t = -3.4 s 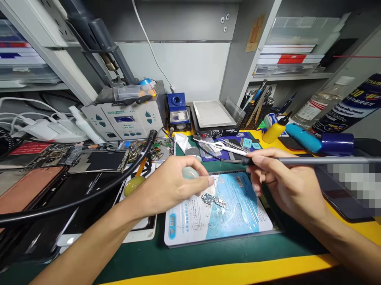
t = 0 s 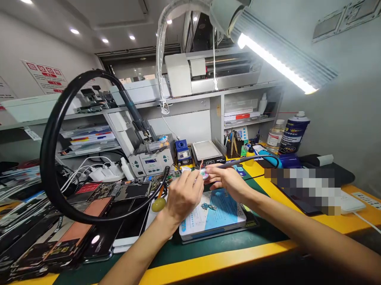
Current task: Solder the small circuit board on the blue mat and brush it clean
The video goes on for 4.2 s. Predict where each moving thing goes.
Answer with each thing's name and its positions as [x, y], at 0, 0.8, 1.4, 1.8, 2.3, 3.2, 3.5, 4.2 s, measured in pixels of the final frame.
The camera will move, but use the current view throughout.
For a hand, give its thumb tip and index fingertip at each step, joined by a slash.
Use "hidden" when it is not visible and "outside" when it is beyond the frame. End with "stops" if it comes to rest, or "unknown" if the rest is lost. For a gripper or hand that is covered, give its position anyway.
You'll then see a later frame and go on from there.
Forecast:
grey soldering iron: [231, 163] [233, 169] [238, 168] [240, 167] [234, 170] [235, 179] [236, 186] [237, 192]
small pale green desoldering wick spool: [203, 173] [189, 182] [189, 182] [194, 182] [192, 188] [194, 192] stops
left hand: [203, 181]/[201, 178] [192, 186]/[192, 187] [196, 184]/[190, 184] [202, 188]/[198, 188] [200, 191]/[198, 193] [203, 199]/[199, 206] stops
right hand: [206, 167]/[204, 168] [219, 170]/[218, 172] [222, 169]/[220, 171] [224, 169]/[222, 171] [221, 173]/[221, 177] [226, 187]/[225, 187] [225, 191]/[227, 194] [228, 199]/[225, 198]

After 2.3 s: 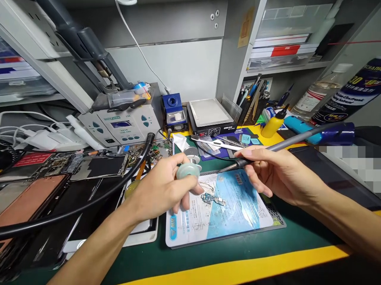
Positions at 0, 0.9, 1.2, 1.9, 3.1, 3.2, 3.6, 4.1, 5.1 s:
grey soldering iron: [271, 150] [272, 167] [269, 177] [272, 190] [273, 196] [273, 195] [272, 194] [271, 188] [272, 187]
small pale green desoldering wick spool: [188, 173] [191, 178] [193, 176] [193, 177] [198, 191] stops
left hand: [201, 180]/[197, 181] [205, 192]/[198, 201] [206, 188]/[197, 200] [206, 191]/[198, 201] [203, 200]/[190, 206] [203, 200]/[190, 206] [201, 200]/[192, 206] [204, 200]/[192, 208] [201, 201]/[188, 207]
right hand: [243, 153]/[239, 158] [249, 178]/[247, 177] [246, 184]/[247, 186] [248, 195]/[248, 198] [248, 201]/[247, 201] [248, 199]/[247, 201] [247, 197]/[246, 197] [247, 193]/[246, 196] [249, 192]/[247, 196]

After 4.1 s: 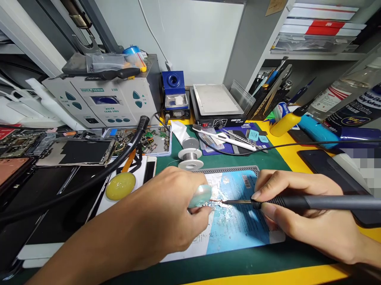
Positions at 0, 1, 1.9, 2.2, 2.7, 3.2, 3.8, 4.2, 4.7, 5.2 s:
left hand: [205, 205]/[189, 214] [202, 206]/[185, 212] [203, 205]/[187, 213] [202, 204]/[187, 213] [204, 204]/[187, 214] [203, 204]/[187, 213] [203, 205]/[187, 214] [204, 206]/[190, 213] [206, 205]/[193, 214] [204, 206]/[197, 210]

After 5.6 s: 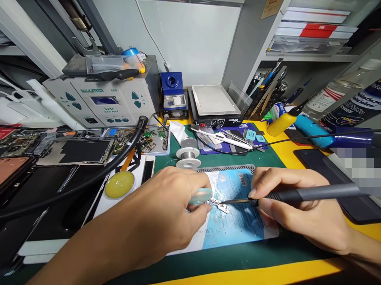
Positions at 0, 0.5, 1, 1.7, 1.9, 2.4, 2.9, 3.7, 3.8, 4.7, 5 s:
grey soldering iron: [289, 196] [287, 193] [286, 196] [289, 196] [289, 194] [281, 180] [278, 181] [278, 178] [278, 179] [282, 178] [291, 163]
small pale green desoldering wick spool: [201, 196] [202, 193] [201, 193] [201, 193] [201, 193] [202, 194] [206, 197] [206, 197] [206, 196] [206, 195] [196, 184]
left hand: [204, 204]/[200, 208] [206, 199]/[197, 209] [203, 200]/[185, 209] [205, 199]/[187, 209] [205, 200]/[188, 210] [206, 198]/[204, 208] [204, 202]/[209, 205] [204, 201]/[206, 205] [205, 200]/[207, 204] [205, 199]/[208, 200] [206, 193]/[192, 206]
right hand: [258, 198]/[258, 203] [259, 196]/[257, 201] [254, 195]/[258, 203] [252, 197]/[256, 203] [254, 195]/[257, 201] [253, 176]/[261, 190] [250, 179]/[260, 193] [247, 183]/[257, 194] [249, 184]/[257, 194] [253, 179]/[264, 190] [261, 167]/[267, 174]

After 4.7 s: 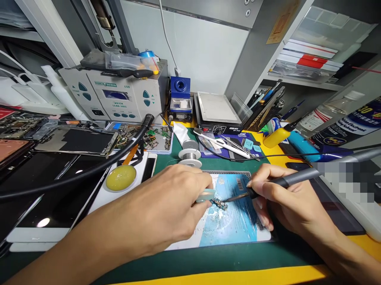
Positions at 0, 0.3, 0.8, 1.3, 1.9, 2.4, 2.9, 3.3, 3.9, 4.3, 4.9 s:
grey soldering iron: [277, 184] [285, 171] [291, 167] [294, 165] [292, 162] [326, 168] [294, 181] [289, 183] [295, 183] [296, 184] [332, 171]
small pale green desoldering wick spool: [205, 195] [198, 183] [192, 174] [198, 184] [188, 166] [179, 164] [190, 179] [193, 183] [191, 179] [193, 179] [202, 230]
left hand: [205, 198]/[208, 200] [207, 192]/[193, 203] [213, 183]/[208, 186] [220, 192]/[209, 202] [214, 180]/[204, 194] [215, 166]/[205, 183] [223, 183]/[217, 194] [220, 188]/[216, 199] [222, 185]/[218, 199] [220, 184]/[216, 201] [206, 203]/[229, 192]
right hand: [251, 182]/[260, 194] [258, 173]/[263, 180] [261, 166]/[264, 173] [266, 163]/[269, 172] [267, 153]/[255, 153] [264, 160]/[256, 138] [243, 178]/[244, 158] [240, 178]/[238, 161] [243, 181]/[241, 166] [247, 184]/[248, 169] [292, 154]/[268, 143]

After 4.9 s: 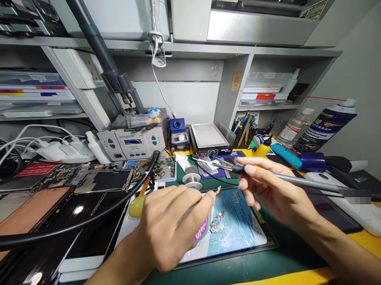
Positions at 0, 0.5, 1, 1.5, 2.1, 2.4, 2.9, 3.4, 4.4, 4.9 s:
grey soldering iron: [271, 175] [281, 172] [273, 165] [269, 164] [269, 172] [262, 175] [257, 181] [255, 185] stops
small pale green desoldering wick spool: [201, 227] [207, 249] [194, 222] [187, 206] [190, 203] [188, 197] [188, 200] [196, 201] [200, 200] [200, 200]
left hand: [203, 210]/[214, 199] [211, 221]/[223, 215] [194, 178]/[205, 186] [204, 197]/[208, 191] [208, 201]/[206, 198] [206, 196]/[206, 198] [210, 204]/[207, 207] [213, 207]/[209, 216] [213, 210]/[216, 221] [212, 211]/[215, 220]
right hand: [248, 168]/[237, 162] [253, 172]/[247, 170] [249, 160]/[251, 162] [247, 161]/[247, 162] [249, 173]/[244, 173] [244, 177]/[242, 180] [243, 184]/[244, 189] [241, 189]/[244, 197] [238, 195]/[248, 205] [242, 193]/[243, 198]

